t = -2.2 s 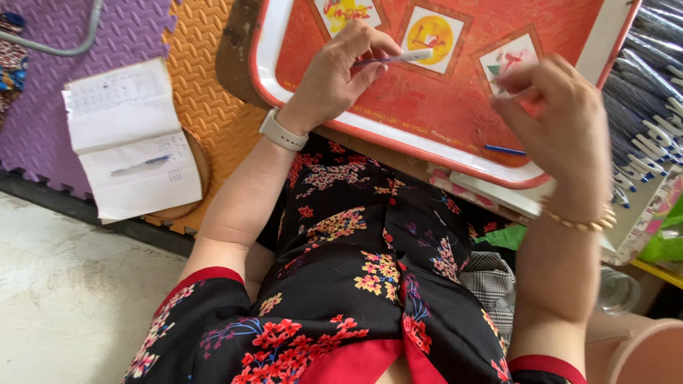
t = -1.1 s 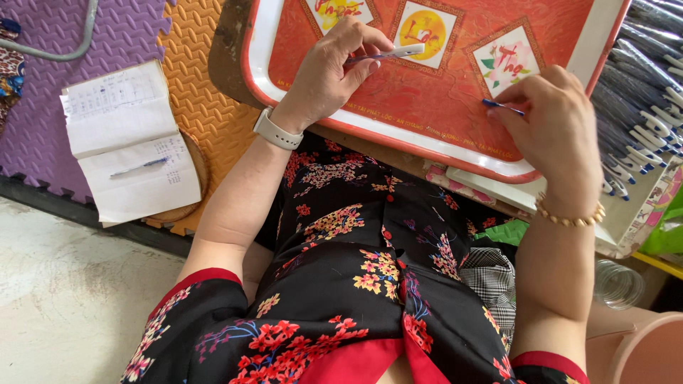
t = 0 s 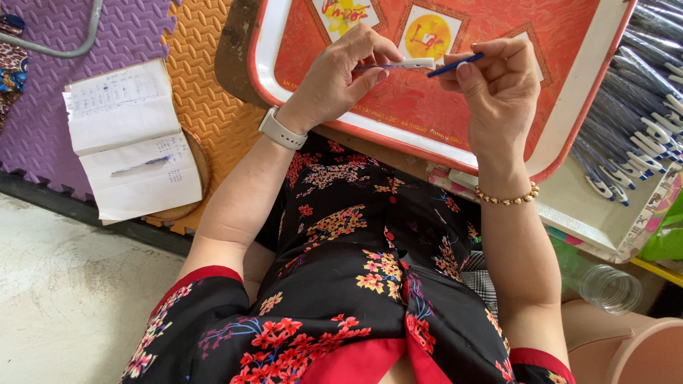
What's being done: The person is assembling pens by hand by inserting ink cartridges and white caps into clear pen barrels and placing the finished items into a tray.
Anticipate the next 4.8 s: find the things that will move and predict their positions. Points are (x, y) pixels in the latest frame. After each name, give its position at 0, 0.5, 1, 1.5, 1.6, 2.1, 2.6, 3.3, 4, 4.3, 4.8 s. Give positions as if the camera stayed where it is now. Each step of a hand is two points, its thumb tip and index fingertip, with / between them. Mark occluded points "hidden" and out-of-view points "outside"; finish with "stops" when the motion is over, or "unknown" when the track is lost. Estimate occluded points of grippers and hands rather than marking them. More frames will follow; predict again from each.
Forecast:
clear pen with white top: (397, 65) (398, 64) (398, 65) (394, 65) (393, 64) (393, 64) (424, 66) (434, 74) (431, 78) (430, 78) (419, 95)
blue pen plunger: (456, 65) (444, 68) (453, 62) (437, 64) (436, 62) (433, 64) hidden hidden hidden hidden hidden
left hand: (390, 68)/(397, 61) (391, 68)/(397, 62) (387, 69)/(397, 65) (388, 68)/(402, 59) (387, 69)/(403, 58) (387, 68)/(401, 57) (395, 68)/(409, 52) (395, 79)/(407, 67) (394, 82)/(405, 70) (394, 82)/(404, 72) (396, 85)/(408, 76)
right hand: (462, 60)/(479, 55) (449, 70)/(443, 65) (464, 53)/(479, 51) (449, 51)/(447, 62) (450, 50)/(447, 62) (444, 56)/(444, 55) (480, 60)/(485, 64) (486, 74)/(484, 73) (483, 78)/(483, 88) (483, 81)/(484, 90) (431, 104)/(422, 89)

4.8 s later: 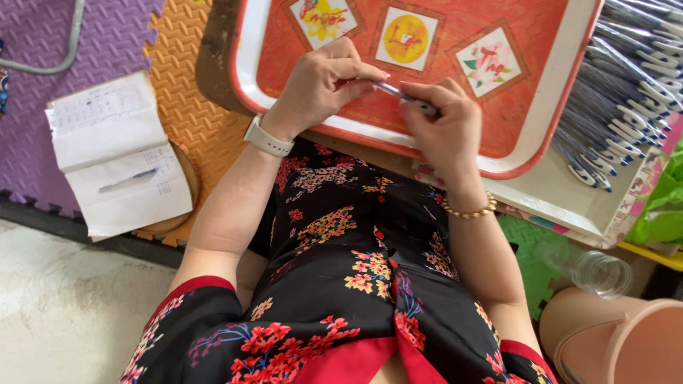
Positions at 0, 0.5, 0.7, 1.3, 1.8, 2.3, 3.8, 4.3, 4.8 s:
clear pen with white top: (399, 94) (553, 68) hidden hidden hidden hidden hidden hidden hidden
red decorated serving tray: (406, 38) (406, 38) (406, 38) (406, 38) (406, 38) (410, 44) hidden hidden (209, 28)
metal tray of pen parts: hidden hidden hidden hidden outside outside (122, 42) (289, 19) (405, 22)
left hand: (375, 84)/(386, 75) (377, 87)/(383, 62) (378, 84)/(384, 63) (376, 81)/(380, 64) (271, 54)/(271, 52) outside (166, 85)/(147, 61) (277, 104)/(277, 107) (380, 132)/(365, 131)
right hand: (411, 101)/(401, 87) (579, 84)/(586, 72) (653, 107)/(658, 93) (605, 71)/(643, 29) (554, 123)/(566, 103) (548, 117)/(565, 100) unknown

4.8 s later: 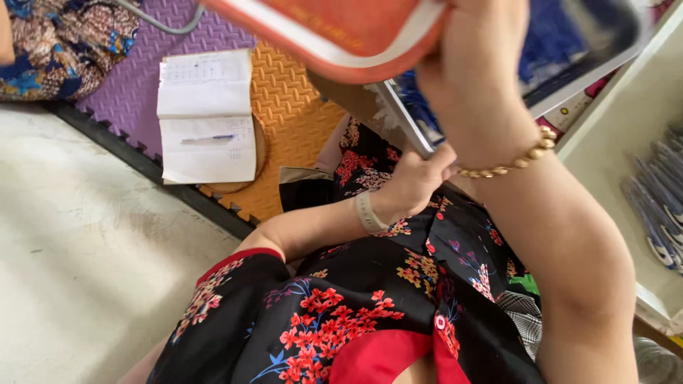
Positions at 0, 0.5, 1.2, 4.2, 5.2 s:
red decorated serving tray: (336, 21) (310, 30) (523, 104) (610, 247) (671, 117)
metal tray of pen parts: (523, 48) (446, 19) stops
white tray of finished pens: (640, 160) (640, 160) (640, 160) (569, 95) (157, 22)
left hand: (455, 149)/(441, 145) (447, 154)/(435, 176) (424, 124)/(426, 122) (437, 71)/(451, 30) (131, 38)/(116, 12)
right hand: outside (412, 32)/(445, 28) outside unknown

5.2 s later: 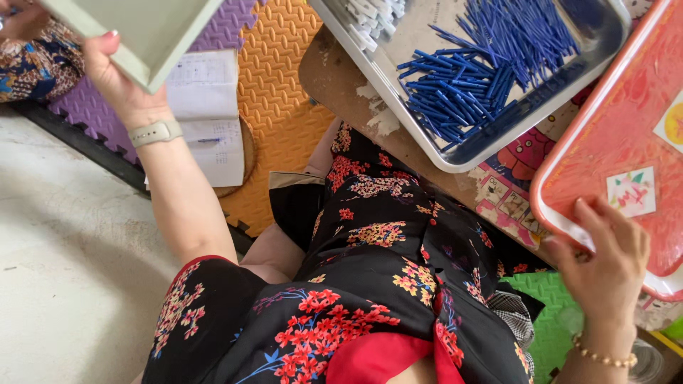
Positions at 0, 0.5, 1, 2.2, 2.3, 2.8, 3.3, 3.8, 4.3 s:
red decorated serving tray: (667, 126) outside outside outside stops
metal tray of pen parts: (454, 37) (454, 37) (454, 37) (496, 59) (496, 61) (508, 57) stops
right hand: (552, 233)/(583, 202) (594, 239)/(580, 227) (572, 271)/(576, 256) (564, 264)/(578, 263) (563, 265)/(579, 262) (598, 258)/(605, 253) (556, 141)/(557, 138) (478, 63)/(477, 64) (577, 32)/(580, 21)

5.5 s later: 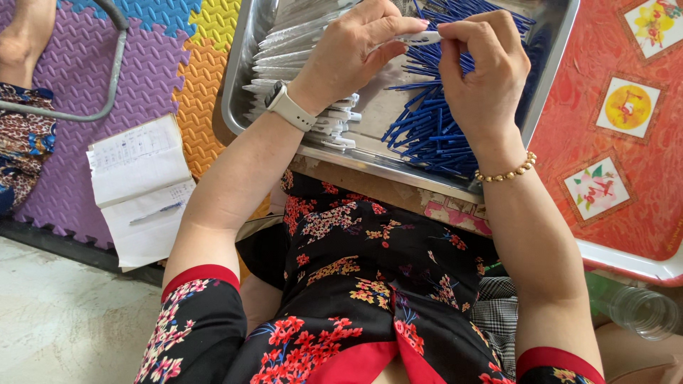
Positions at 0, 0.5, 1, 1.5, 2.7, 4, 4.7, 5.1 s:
clear pen with white top: (409, 38) (409, 37) (401, 23) (391, 6) (405, 32) (403, 34) (406, 40) (405, 40)
thin blue ink cartridge: hidden hidden (444, 65) (445, 18) (448, 31) hidden hidden hidden
blue pen plunger: hidden hidden hidden hidden hidden (470, 30) (453, 41) (446, 42)
left hand: (407, 48)/(425, 22) (406, 44)/(422, 21) (375, 8)/outside (389, 14)/outside (402, 35)/(423, 18) (402, 38)/(421, 23) (406, 39)/(425, 24) (407, 39)/(426, 20)
right hand: (450, 30)/(441, 29) (448, 32)/(444, 25) (446, 57)/(451, 56) (478, 27)/(471, 22) (456, 30)/(463, 31) (488, 27)/(501, 26) (475, 28)/(475, 48) (461, 33)/(463, 49)

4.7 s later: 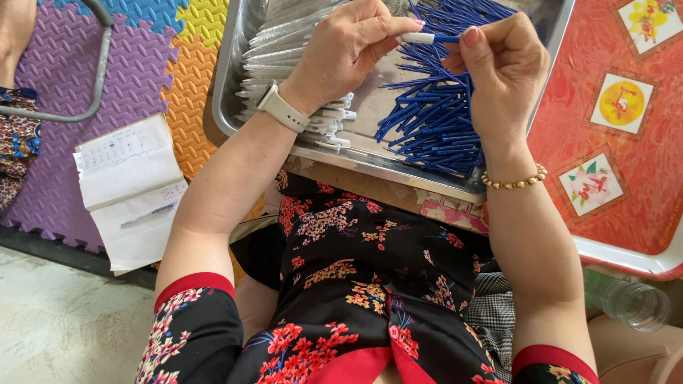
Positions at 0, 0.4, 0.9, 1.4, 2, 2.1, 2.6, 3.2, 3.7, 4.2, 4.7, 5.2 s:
clear pen with white top: (400, 38) (399, 38) (411, 40) (424, 26) (426, 29) (425, 31) (436, 31) (429, 41) (649, 14) stops
left hand: (400, 38)/(419, 22) (401, 37)/(421, 18) (407, 44)/(431, 22) (397, 29)/(406, 13) (398, 36)/(410, 17) (397, 36)/(409, 17) (403, 38)/(412, 19) (411, 59)/(423, 27) outside (316, 31)/(311, 18) (364, 37)/(356, 40) (384, 42)/(384, 46)
right hand: (471, 26)/(470, 47) (457, 32)/(458, 48) (447, 33)/(447, 54) (484, 16)/(475, 38) (484, 20)/(468, 28) (483, 20)/(467, 28) (483, 17)/(482, 7) (464, 42)/(463, 30) (659, 18)/outside (476, 53)/(486, 37) (474, 42)/(488, 29) (426, 66)/(430, 39)

